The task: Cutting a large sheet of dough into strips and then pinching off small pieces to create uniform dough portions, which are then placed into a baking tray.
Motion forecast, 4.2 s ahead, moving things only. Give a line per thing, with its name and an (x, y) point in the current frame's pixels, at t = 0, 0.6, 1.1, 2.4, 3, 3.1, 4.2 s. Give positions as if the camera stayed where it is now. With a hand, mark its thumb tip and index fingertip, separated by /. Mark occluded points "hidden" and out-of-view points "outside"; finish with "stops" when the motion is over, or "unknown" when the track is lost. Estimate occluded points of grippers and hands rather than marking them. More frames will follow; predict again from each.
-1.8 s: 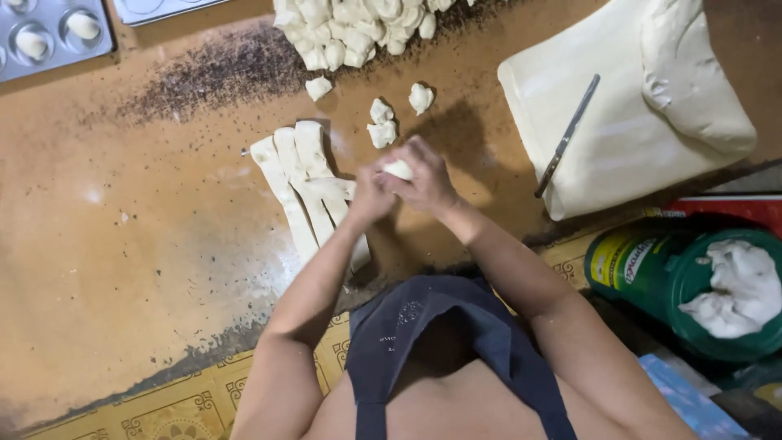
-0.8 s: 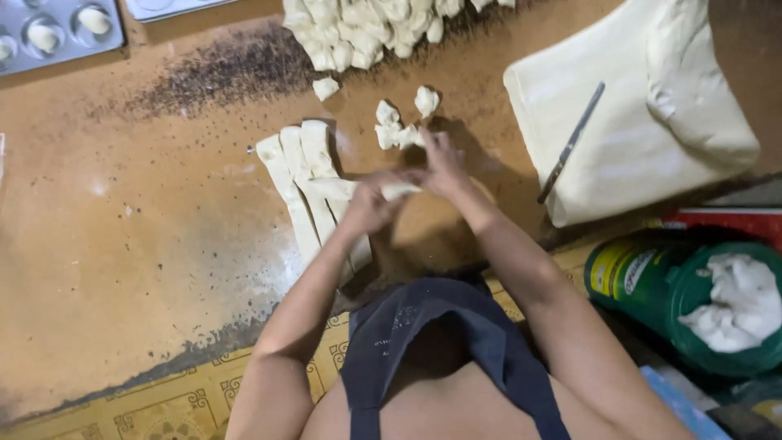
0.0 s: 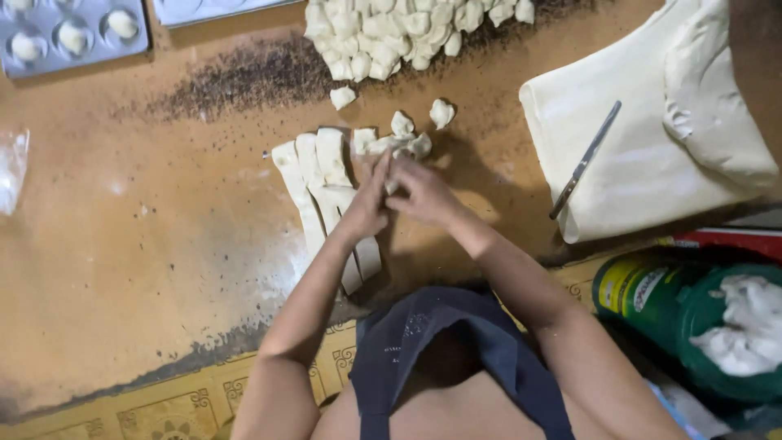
dough strip: (367, 194) (396, 204) (415, 204) (427, 216) (411, 161) (414, 155) hidden
bunch of dough pieces: (397, 138) (397, 138) (397, 138) (397, 138) (397, 138) (397, 138) outside
left hand: (393, 192)/(385, 146) (397, 198)/(394, 150) (428, 201)/(430, 200) (441, 206)/(427, 217) (406, 169)/(409, 165) (405, 169)/(408, 166) (438, 51)/outside
right hand: (386, 186)/(390, 173) (390, 184)/(399, 137) (425, 156)/(435, 142) (417, 159)/(432, 154) (400, 165)/(403, 138) (401, 163)/(404, 137) (451, 20)/outside

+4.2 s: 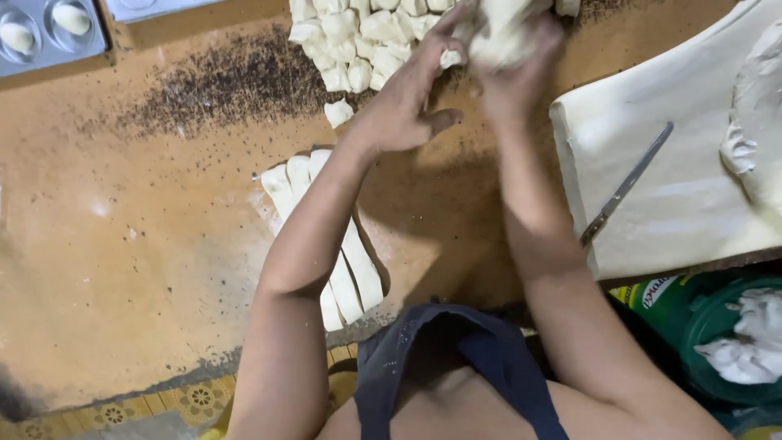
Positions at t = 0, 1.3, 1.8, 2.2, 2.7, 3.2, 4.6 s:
dough strip: (351, 238) (431, 235) (442, 298) (426, 349) (448, 287) (434, 290) (422, 268)
left hand: (457, 111)/(460, 34) (397, 267)/(373, 237) (426, 279)/(432, 230) (398, 292)/(410, 299) (447, 252)/(457, 236) (446, 275)/(445, 252) (424, 246)/(428, 207)
right hand: (476, 51)/(521, 24) (465, 253)/(490, 229) (434, 318)/(450, 291) (420, 346)/(441, 322) (427, 283)/(439, 251) (435, 236)/(454, 191) (424, 228)/(443, 187)

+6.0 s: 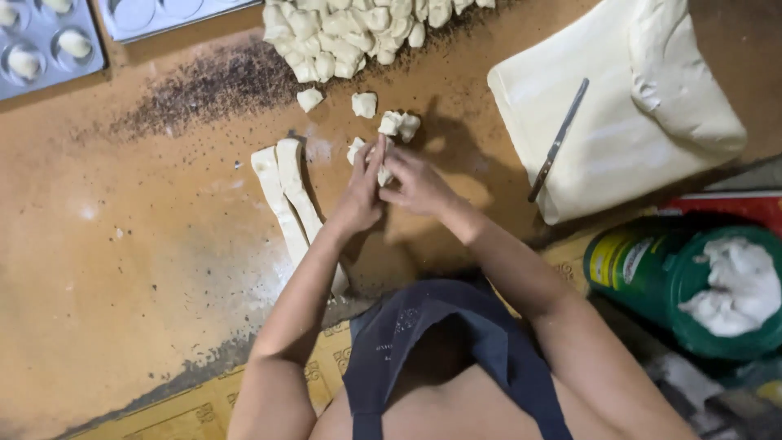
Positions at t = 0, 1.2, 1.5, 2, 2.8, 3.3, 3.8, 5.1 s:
dough strip: (382, 177) (372, 195) (366, 166) (370, 177) (367, 150) (379, 170) (416, 204) hidden
bunch of dough pieces: (391, 125) (391, 125) (391, 125) (391, 125) (391, 125) (391, 125) (391, 125) outside
left hand: (375, 188)/(372, 122) (386, 191)/(375, 159) (381, 171)/(381, 155) (366, 188)/(367, 125) (383, 160)/(373, 150) (374, 183)/(366, 115) (419, 201)/(422, 190) (344, 66)/(343, 21)
right hand: (376, 177)/(373, 143) (372, 176)/(380, 125) (367, 164)/(364, 151) (357, 183)/(364, 170) (361, 163)/(360, 142) (373, 169)/(374, 141) (393, 156)/(405, 132) (360, 64)/(367, 9)

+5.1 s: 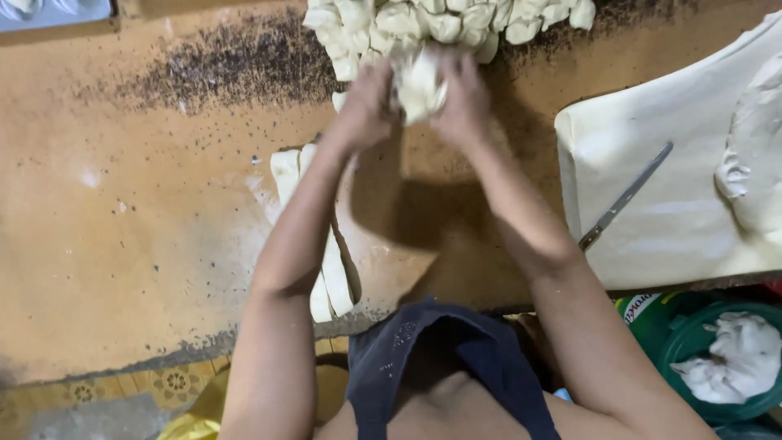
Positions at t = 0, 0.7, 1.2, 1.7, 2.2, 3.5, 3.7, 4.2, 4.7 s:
dough strip: (330, 244) (318, 241) (383, 220) (374, 301) (316, 316) (326, 303) (320, 282) (322, 309) (336, 299)
left hand: (393, 119)/(403, 69) (325, 220)/(305, 189) (357, 242)/(320, 187) (336, 301)/(350, 272) (352, 264)/(322, 237) (403, 305)/(406, 295) (372, 261)/(344, 221) (389, 293)/(388, 272) (398, 286)/(394, 292)
right hand: (411, 109)/(432, 52) (331, 176)/(341, 172) (425, 204)/(437, 201) (376, 283)/(391, 267) (309, 319)/(302, 293) (386, 211)/(403, 204) (358, 271)/(352, 248) (395, 219)/(390, 201) (379, 238)/(396, 229)

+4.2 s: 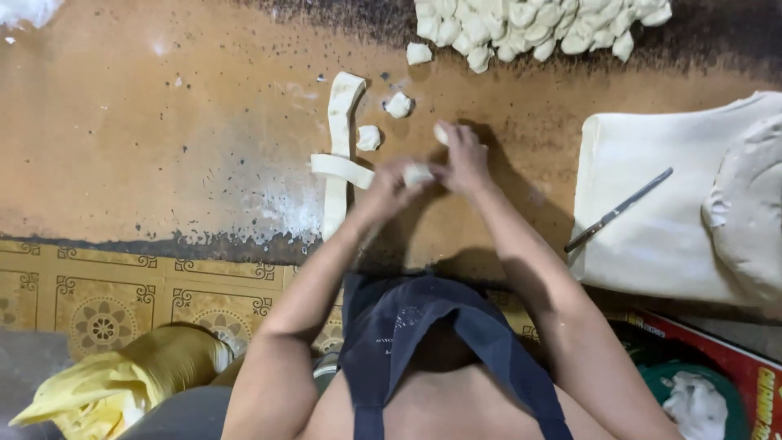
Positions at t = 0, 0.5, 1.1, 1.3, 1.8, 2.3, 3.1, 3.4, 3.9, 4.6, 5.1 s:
dough strip: (369, 178) (374, 188) (352, 171) (332, 153) (373, 149) (393, 175) (395, 152) (417, 192) (423, 193) (446, 212) (433, 158)
left hand: (430, 186)/(439, 162) (432, 196)/(427, 201) (411, 173)/(402, 183) (390, 173)/(394, 135) (390, 172)/(399, 141) (393, 184)/(403, 131) (408, 167)/(408, 150) (431, 193)/(430, 178) (439, 192)/(440, 193) (449, 212)/(444, 215) (428, 173)/(426, 178)
right hand: (438, 147)/(442, 126) (424, 154)/(440, 152) (408, 143)/(421, 139) (385, 164)/(402, 118) (373, 156)/(377, 137) (388, 179)/(395, 167) (394, 157)/(399, 136) (417, 162)/(442, 129) (427, 147)/(441, 141) (434, 154)/(447, 151) (414, 154)/(422, 146)

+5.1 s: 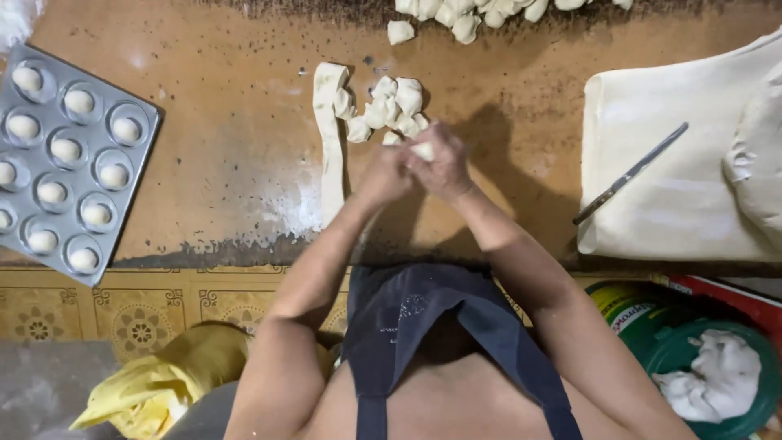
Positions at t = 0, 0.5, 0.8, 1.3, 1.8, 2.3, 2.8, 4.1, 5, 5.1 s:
dough strip: (331, 147) (331, 147) (331, 147) (332, 135) (392, 148) (351, 193) (338, 174) (334, 167) (339, 162) (332, 156)
bunch of dough pieces: (389, 110) (391, 110) outside hidden hidden hidden hidden hidden hidden hidden
left hand: (420, 166)/(419, 172) (384, 141)/(361, 102) (396, 19)/outside (361, 178)/(329, 157) (335, 146)/(345, 129) (425, 142)/(401, 96) (405, 114)/(408, 111) (399, 120)/(398, 118) (410, 145)/(414, 121) (387, 133)/(380, 80)
right hand: (400, 150)/(408, 141) (399, 157)/(413, 87) outside (328, 60)/(343, 56) (408, 114)/(430, 106) (380, 128)/(382, 116) (374, 122)/(386, 106) (367, 127)/(380, 107) (412, 111)/(411, 83) (387, 121)/(390, 95)

